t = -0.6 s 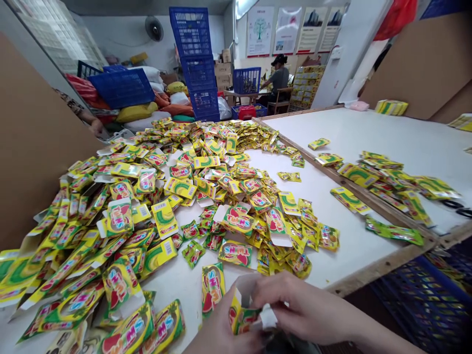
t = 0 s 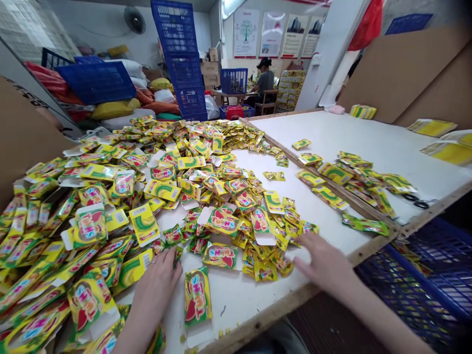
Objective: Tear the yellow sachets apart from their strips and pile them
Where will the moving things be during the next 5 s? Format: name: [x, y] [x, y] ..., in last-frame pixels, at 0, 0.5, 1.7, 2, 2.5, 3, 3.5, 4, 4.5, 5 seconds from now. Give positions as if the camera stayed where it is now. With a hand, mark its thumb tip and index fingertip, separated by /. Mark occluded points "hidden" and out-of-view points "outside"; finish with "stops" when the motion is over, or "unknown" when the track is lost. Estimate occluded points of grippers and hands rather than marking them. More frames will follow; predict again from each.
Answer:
yellow-green candy box: [197, 298] [197, 298] [189, 292] [188, 314] [219, 321] outside outside hidden hidden hidden
small yellow sachet: [301, 239] [234, 273] [246, 290] [246, 281] [229, 292] outside hidden hidden hidden hidden
small green sachet: [176, 255] [194, 266] hidden hidden hidden hidden hidden hidden hidden hidden
small yellow sachet: hidden hidden hidden hidden hidden hidden hidden [317, 227] [265, 258] [241, 231]
small green sachet: hidden hidden hidden hidden hidden hidden hidden hidden [191, 248] [178, 253]
left hand: [178, 261]/[177, 248] [186, 260]/[188, 246] [193, 299]/[206, 289] [192, 301]/[200, 280] [235, 347]/[233, 324] outside outside/[260, 318] [199, 241]/[186, 243] [195, 250]/[188, 246] [186, 249]/[180, 246]
right hand: [300, 249]/[298, 240] [262, 282]/[240, 271] [256, 293]/[244, 298] [250, 282]/[242, 275] [240, 297]/[225, 310] outside outside [320, 226]/[312, 221] [272, 268]/[262, 252] [245, 232]/[249, 230]

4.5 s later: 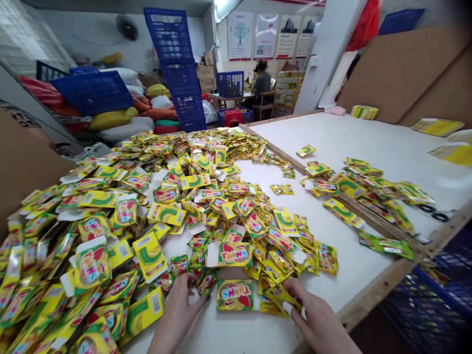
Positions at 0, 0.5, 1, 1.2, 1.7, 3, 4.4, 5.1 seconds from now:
yellow-green candy box: [230, 255] [230, 255] [230, 255] [230, 255] hidden [231, 331] outside [293, 259]
small yellow sachet: [284, 298] [256, 270] [225, 311] [231, 305] [276, 273] [253, 296] hidden hidden
small green sachet: [201, 283] [188, 294] hidden hidden hidden hidden hidden hidden
left hand: [206, 288]/[197, 280] [196, 290]/[189, 283] [210, 306]/[223, 294] [225, 304]/[231, 293] [198, 291]/[187, 287] [248, 335]/[241, 326] outside/[261, 317] [249, 319]/[242, 276]
right hand: [293, 310]/[281, 291] [262, 272]/[264, 266] [231, 301]/[231, 294] [243, 300]/[239, 269] [275, 271]/[278, 274] [262, 295]/[253, 291] outside [319, 263]/[308, 264]

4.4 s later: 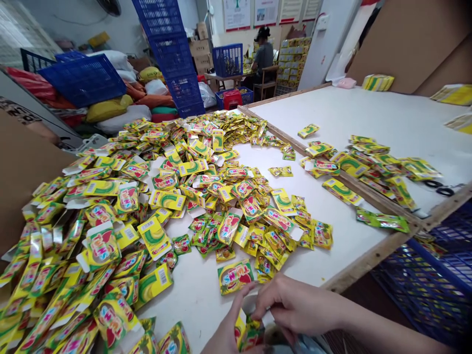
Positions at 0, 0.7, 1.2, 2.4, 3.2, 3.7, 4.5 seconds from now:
yellow-green candy box: [249, 332] [287, 236] hidden hidden hidden hidden hidden
yellow-green candy box: [236, 276] [236, 276] [236, 276] hidden [231, 288] [238, 297] [323, 178]
small yellow sachet: [226, 254] [225, 255] [224, 257] [240, 270] [255, 255] [248, 282] hidden
left hand: [266, 349]/[256, 286] [243, 286]/[237, 251] [196, 248]/[197, 239] [235, 274]/[239, 260] [245, 300]/[244, 284] [260, 310]/[255, 303] [227, 247]/[221, 232]
right hand: [277, 316]/[250, 334] [310, 238]/[300, 239] [237, 253]/[234, 259] [247, 279]/[237, 258] [258, 259]/[251, 246] [268, 285]/[246, 291] [339, 201]/[328, 192]

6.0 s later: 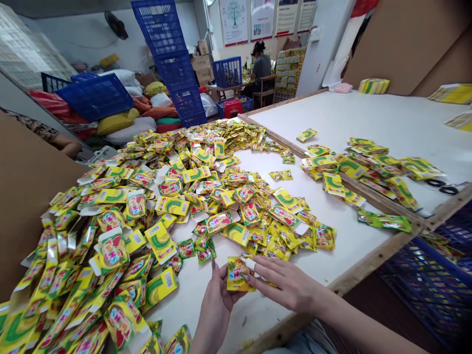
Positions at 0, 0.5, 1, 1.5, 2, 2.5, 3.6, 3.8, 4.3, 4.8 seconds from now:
yellow-green candy box: [220, 222] [220, 222] [224, 219] [242, 278] [252, 288] [269, 297] [345, 162] hidden hidden hidden
small yellow sachet: [239, 274] [262, 265] [278, 251] [249, 254] [258, 277] hidden hidden hidden hidden hidden
small yellow sachet: hidden hidden hidden hidden hidden hidden [325, 233] [325, 233] [310, 251] [276, 250]
left hand: [227, 264]/[239, 261] [251, 263]/[260, 252] [228, 228]/[222, 223] [262, 287]/[255, 284] [266, 302]/[264, 291] [285, 312]/[263, 257] [238, 275]/[234, 256] [244, 270]/[243, 261] [214, 256]/[203, 245] [203, 256]/[203, 250]
right hand: [263, 286]/[249, 280] [266, 271]/[252, 256] [288, 259]/[274, 244] [260, 256]/[245, 254] [273, 275]/[260, 277] [284, 297]/[267, 304] [337, 179]/[342, 161] [347, 167]/[355, 148] [315, 250]/[307, 243] [284, 250]/[285, 247]

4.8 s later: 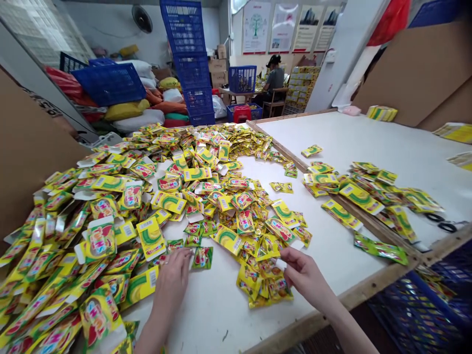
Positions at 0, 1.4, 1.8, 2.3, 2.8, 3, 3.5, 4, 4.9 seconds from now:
yellow-green candy box: [227, 239] hidden [226, 256] [227, 250] [221, 308] [224, 322] [239, 315] [272, 274] hidden
small yellow sachet: [271, 265] [273, 270] [246, 287] [262, 259] [227, 289] [230, 259] [239, 296] hidden hidden
right hand: [278, 265]/[279, 262] [270, 275]/[269, 268] [249, 287]/[242, 272] [266, 261]/[264, 250] [237, 290]/[236, 282] [243, 265]/[242, 260] [267, 302]/[244, 300] [296, 275]/[286, 276] [216, 275]/[215, 276]

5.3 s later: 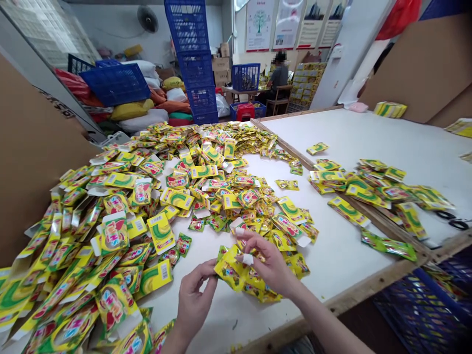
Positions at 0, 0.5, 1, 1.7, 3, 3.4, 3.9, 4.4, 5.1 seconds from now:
yellow-green candy box: [243, 235] [243, 235] [247, 233] [244, 280] [365, 191] [369, 189] hidden hidden hidden
yellow-green candy box: [291, 229] [291, 229] [291, 229] [291, 229] [291, 229] [291, 229] [291, 229] [291, 229] [270, 243]
small yellow sachet: [232, 267] [253, 272] [294, 254] [254, 248] hidden hidden hidden hidden hidden
small green sachet: hidden [186, 243] [186, 243] [186, 243] [187, 242] [194, 236] hidden hidden hidden
small yellow sachet: hidden hidden hidden hidden [311, 231] [312, 231] [252, 262] [259, 253] [297, 252]
left hand: [218, 274]/[220, 274] [247, 281]/[245, 265] [251, 230]/[227, 213] [260, 295]/[256, 278] [194, 242]/[184, 231] [195, 240]/[197, 236] [237, 253]/[247, 251] [256, 254]/[261, 253] [255, 238]/[247, 215]
right hand: [239, 258]/[243, 258] [255, 280]/[252, 257] [285, 253]/[281, 244] [258, 252]/[254, 244] [375, 201]/[367, 194] [319, 240]/[310, 224] [275, 261]/[255, 249] [263, 262]/[259, 243] [303, 252]/[294, 243]

